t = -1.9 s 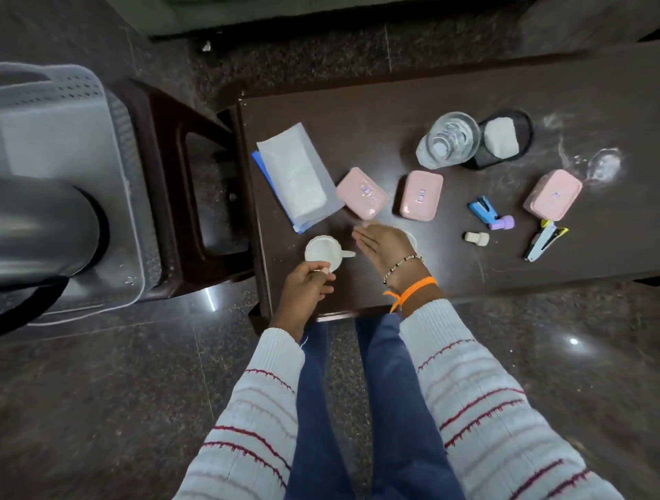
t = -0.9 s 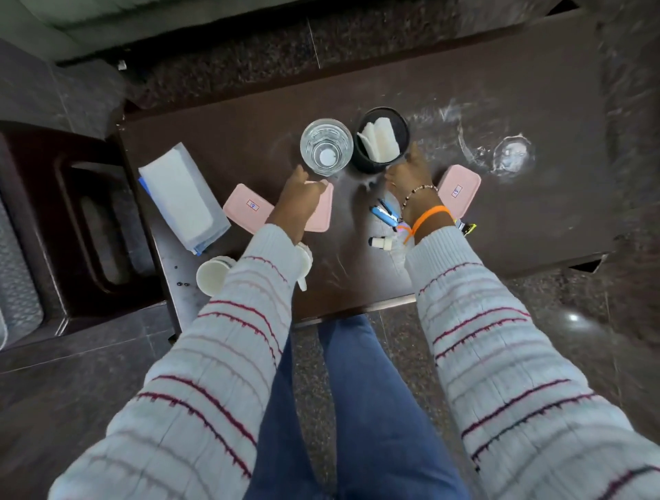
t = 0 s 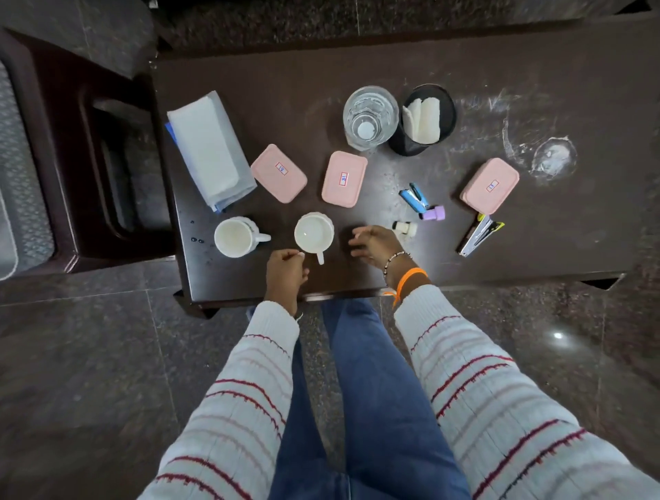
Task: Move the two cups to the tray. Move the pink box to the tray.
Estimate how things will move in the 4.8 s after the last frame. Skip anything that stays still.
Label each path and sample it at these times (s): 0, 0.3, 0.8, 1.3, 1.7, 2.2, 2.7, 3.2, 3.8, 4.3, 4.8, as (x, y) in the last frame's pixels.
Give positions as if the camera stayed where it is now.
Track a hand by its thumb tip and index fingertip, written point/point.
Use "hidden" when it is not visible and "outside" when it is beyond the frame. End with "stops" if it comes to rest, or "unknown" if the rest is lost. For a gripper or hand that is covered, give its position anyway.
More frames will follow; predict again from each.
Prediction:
white cup: (236, 237) (236, 237) (236, 237) (235, 239) (222, 257) outside outside outside outside stops
white cup: (313, 233) (313, 233) (312, 235) (315, 232) (281, 233) outside outside outside stops
pink lidded box: (278, 173) (278, 173) (278, 173) (278, 173) (278, 173) (278, 173) (278, 173) (278, 173) (278, 173) (278, 173) (294, 175)
left hand: (299, 256)/(301, 253) (295, 250)/(297, 255) (301, 257)/(298, 256) (263, 236)/(268, 230) (222, 272)/(234, 277) outside outside outside (134, 256)/(148, 252) (285, 207)/(288, 209) (291, 200)/(289, 201)
right hand: (357, 237)/(349, 232) (343, 243)/(333, 241) (327, 233)/(333, 243) (311, 259)/(313, 263) (285, 248)/(280, 256) outside outside outside (183, 234)/(176, 232) (355, 216)/(351, 212) (350, 201)/(355, 199)

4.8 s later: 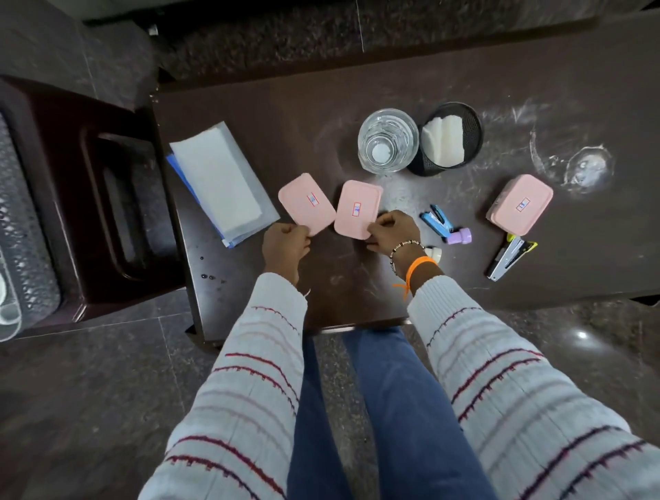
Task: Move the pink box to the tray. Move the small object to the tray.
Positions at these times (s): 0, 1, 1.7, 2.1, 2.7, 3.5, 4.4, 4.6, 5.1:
pink lidded box: (307, 203) outside outside outside stops
pink lidded box: (358, 209) (24, 242) outside outside stops
small cream bottle: (434, 254) (434, 254) (434, 254) (434, 254) (434, 254) (434, 254) (404, 261) (343, 259) (13, 268)
small purple bottle: (459, 236) (459, 236) (459, 236) (459, 236) (459, 236) (459, 236) (442, 264) (391, 259) (119, 233)
left hand: (306, 231)/(303, 230) outside outside outside outside (388, 281)/(402, 283) (392, 273)/(402, 258) (336, 278)/(347, 267) (58, 283)/(10, 284)
right hand: (368, 227)/(374, 225) (60, 258)/(21, 264) outside outside outside (440, 274)/(428, 265) (437, 265)/(439, 260) (385, 267)/(384, 262) (113, 233)/(113, 222)

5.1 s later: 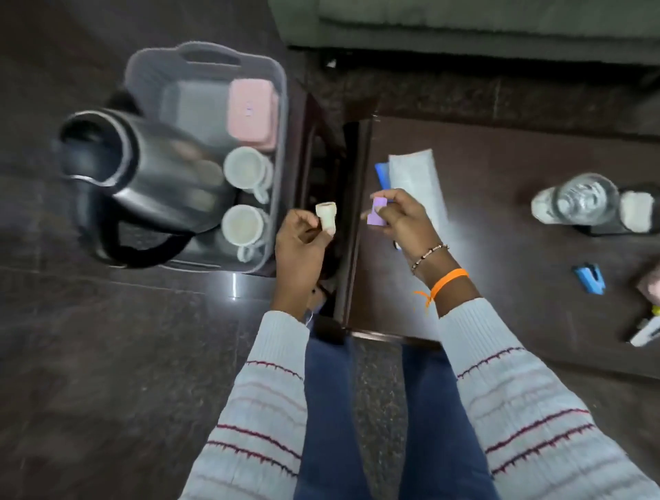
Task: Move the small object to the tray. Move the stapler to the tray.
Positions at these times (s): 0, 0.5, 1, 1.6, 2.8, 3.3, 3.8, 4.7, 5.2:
small cream bottle: (326, 215) (203, 103) (203, 118) (204, 134) stops
small purple bottle: (377, 211) (272, 96) (234, 91) stops
small blue stapler: (590, 278) (590, 278) (590, 278) (590, 278) (597, 277) (570, 294) (458, 277) (236, 198) (234, 189)
yellow and silver stapler: (648, 329) (648, 329) (648, 329) (648, 329) (649, 320) (615, 324) (490, 277) (193, 102) (190, 106)
left hand: (329, 237)/(319, 227) (203, 120)/(203, 88) (209, 105)/(204, 86) (316, 181)/(332, 173) (586, 294)/(591, 293) (566, 294)/(577, 277) (464, 284)/(458, 267) (240, 202)/(226, 191) (245, 200)/(231, 194)
right hand: (381, 210)/(372, 202) (265, 101)/(262, 78) (255, 61)/(241, 50) (357, 179)/(345, 169) (645, 331)/outside (604, 333)/(612, 336) (490, 300)/(488, 288) (221, 108)/(228, 104) (198, 109)/(206, 95)

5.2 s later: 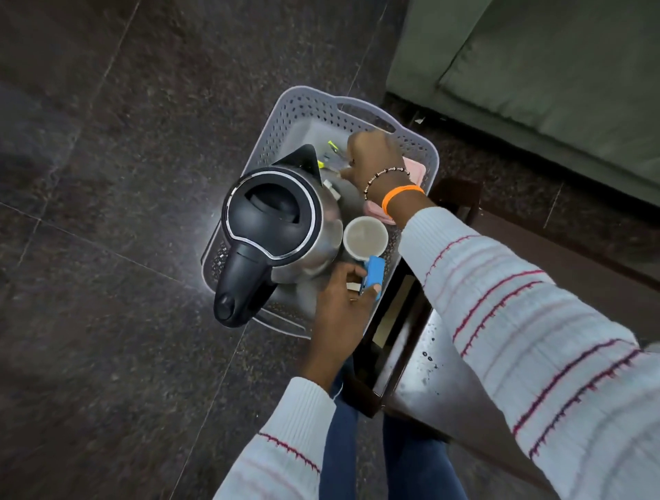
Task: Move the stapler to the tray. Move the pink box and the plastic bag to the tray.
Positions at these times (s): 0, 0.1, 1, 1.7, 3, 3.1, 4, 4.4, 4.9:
pink lidded box: outside outside outside outside outside outside (470, 331) (411, 223) (399, 180)
small blue stapler: (373, 273) (379, 270) (363, 143) (357, 166) stops
left hand: (376, 284)/(367, 275) (378, 283)/(372, 275) (382, 272)/(387, 261) (426, 306)/(442, 304) outside (646, 444)/outside (416, 354)/(428, 346) (375, 273)/(365, 238) (376, 216)/(366, 196)
right hand: (344, 166)/(353, 153) (347, 164)/(354, 156) (369, 145)/(367, 128) (464, 297)/(459, 290) outside outside (484, 366)/(502, 375) (423, 252)/(434, 258) (413, 216)/(417, 219)

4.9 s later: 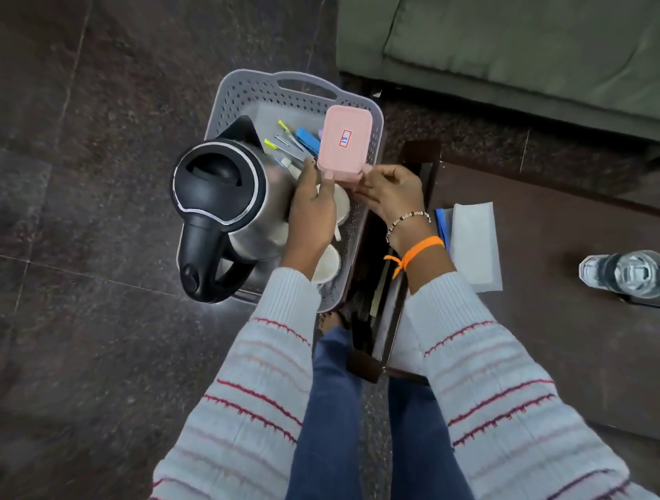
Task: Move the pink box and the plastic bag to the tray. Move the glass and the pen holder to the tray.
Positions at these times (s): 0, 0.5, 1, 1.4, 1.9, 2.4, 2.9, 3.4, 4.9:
plastic bag with blue zip: (471, 245) (468, 237) (461, 243) (458, 247) (392, 136) (276, 110) (280, 128) (284, 124) hidden
left hand: (326, 175)/(316, 161) (393, 262)/(395, 247) (427, 286)/(436, 280) (455, 242)/(452, 233) (376, 176)/(368, 151) (344, 200)/(348, 186) (338, 200)/(343, 187) (346, 204)/(360, 191) outside/(648, 280)
right hand: (364, 171)/(367, 172) (459, 256)/(464, 251) (464, 274)/(467, 268) (483, 283)/(474, 267) (444, 169)/(461, 142) (313, 98)/(320, 85) (312, 111)/(306, 89) (374, 172)/(362, 159) outside

